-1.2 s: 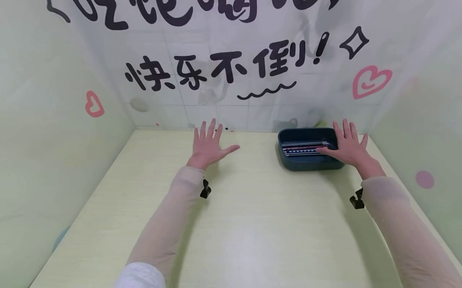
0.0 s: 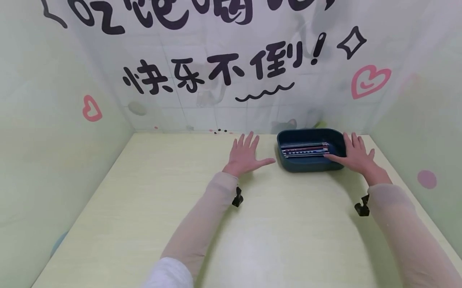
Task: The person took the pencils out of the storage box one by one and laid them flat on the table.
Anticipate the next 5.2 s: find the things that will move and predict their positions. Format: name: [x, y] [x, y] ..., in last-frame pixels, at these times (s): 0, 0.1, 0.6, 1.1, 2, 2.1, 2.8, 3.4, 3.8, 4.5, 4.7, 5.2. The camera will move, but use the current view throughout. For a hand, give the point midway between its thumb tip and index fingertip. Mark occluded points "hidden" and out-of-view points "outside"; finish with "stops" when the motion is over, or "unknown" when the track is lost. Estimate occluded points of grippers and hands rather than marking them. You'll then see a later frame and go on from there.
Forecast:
dark blue storage box: [311, 150] [311, 150] [312, 151] [310, 151] [296, 153] [295, 155] [280, 164] [272, 171] [269, 178] [269, 183] stops
left hand: [259, 148] [263, 149] [281, 154] [276, 152] [260, 154] [259, 155] [243, 167] [235, 179] [231, 185] [228, 190] stops
right hand: [329, 144] [330, 145] [330, 147] [328, 151] [315, 156] [314, 157] [299, 167] [293, 173] [291, 181] [290, 173] [288, 175] unknown

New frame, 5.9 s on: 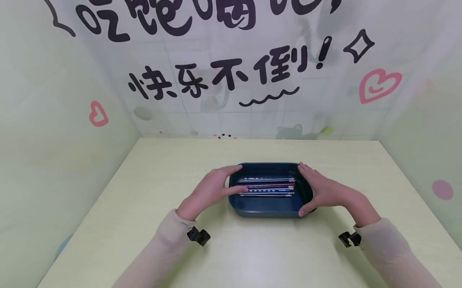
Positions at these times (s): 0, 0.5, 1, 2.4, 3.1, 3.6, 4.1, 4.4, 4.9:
black pencil with white eraser: [266, 195] [266, 195] [266, 195] [263, 203] [263, 191] [259, 179] [243, 169] [225, 164] [207, 160]
left hand: [238, 178] [259, 190] [265, 199] [258, 204] [259, 193] [254, 180] [241, 169] [224, 163] [206, 160]

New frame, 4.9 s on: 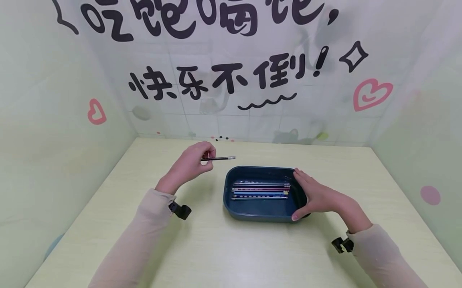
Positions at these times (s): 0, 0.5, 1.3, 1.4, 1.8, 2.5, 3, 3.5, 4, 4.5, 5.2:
black pencil with white eraser: [209, 159] [193, 159] [189, 170] stops
left hand: [205, 160] [189, 161] [183, 172] [181, 173] [179, 175] [182, 173] [196, 166] [211, 165] [230, 173] [244, 185] [256, 197]

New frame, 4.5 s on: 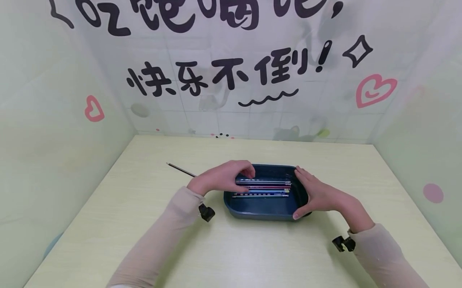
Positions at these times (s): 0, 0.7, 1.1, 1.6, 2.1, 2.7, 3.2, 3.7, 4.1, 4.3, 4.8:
teal pencil with white eraser: [261, 196] [261, 196] [261, 196] [262, 199] [263, 202] [265, 202] [265, 190] [260, 181] [250, 175] [245, 175] [229, 174]
left hand: [244, 184] [257, 195] [256, 199] [255, 198] [254, 200] [253, 199] [254, 188] [249, 178] [241, 175] [236, 174] [222, 173]

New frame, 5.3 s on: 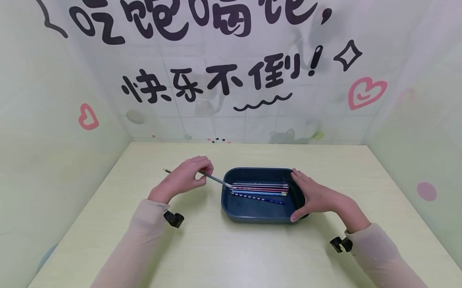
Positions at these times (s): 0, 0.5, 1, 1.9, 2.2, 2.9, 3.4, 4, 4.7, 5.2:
teal pencil with white eraser: [207, 175] [192, 179] [179, 179] [174, 180] [173, 182] [182, 180] [178, 180] [170, 182] stops
left hand: [201, 176] [187, 179] [174, 180] [167, 182] [166, 185] [168, 184] [167, 183] [167, 183] [190, 177] [209, 177]

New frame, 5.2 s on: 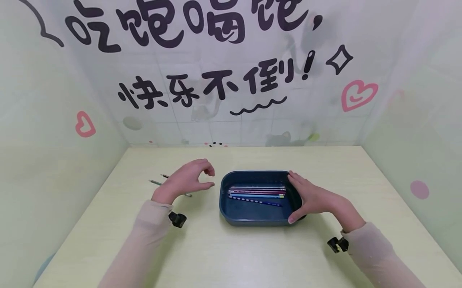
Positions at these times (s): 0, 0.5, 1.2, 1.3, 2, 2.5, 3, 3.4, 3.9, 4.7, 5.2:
dark blue patterned pencil: [256, 202] [256, 202] [256, 202] [256, 202] [256, 202] [257, 204] [257, 204] [256, 208] [256, 212] [255, 196] [257, 189]
left hand: [207, 181] [226, 184] [237, 192] [240, 194] [244, 202] [243, 203] [244, 203] [244, 205] [241, 208] [240, 195] [243, 189]

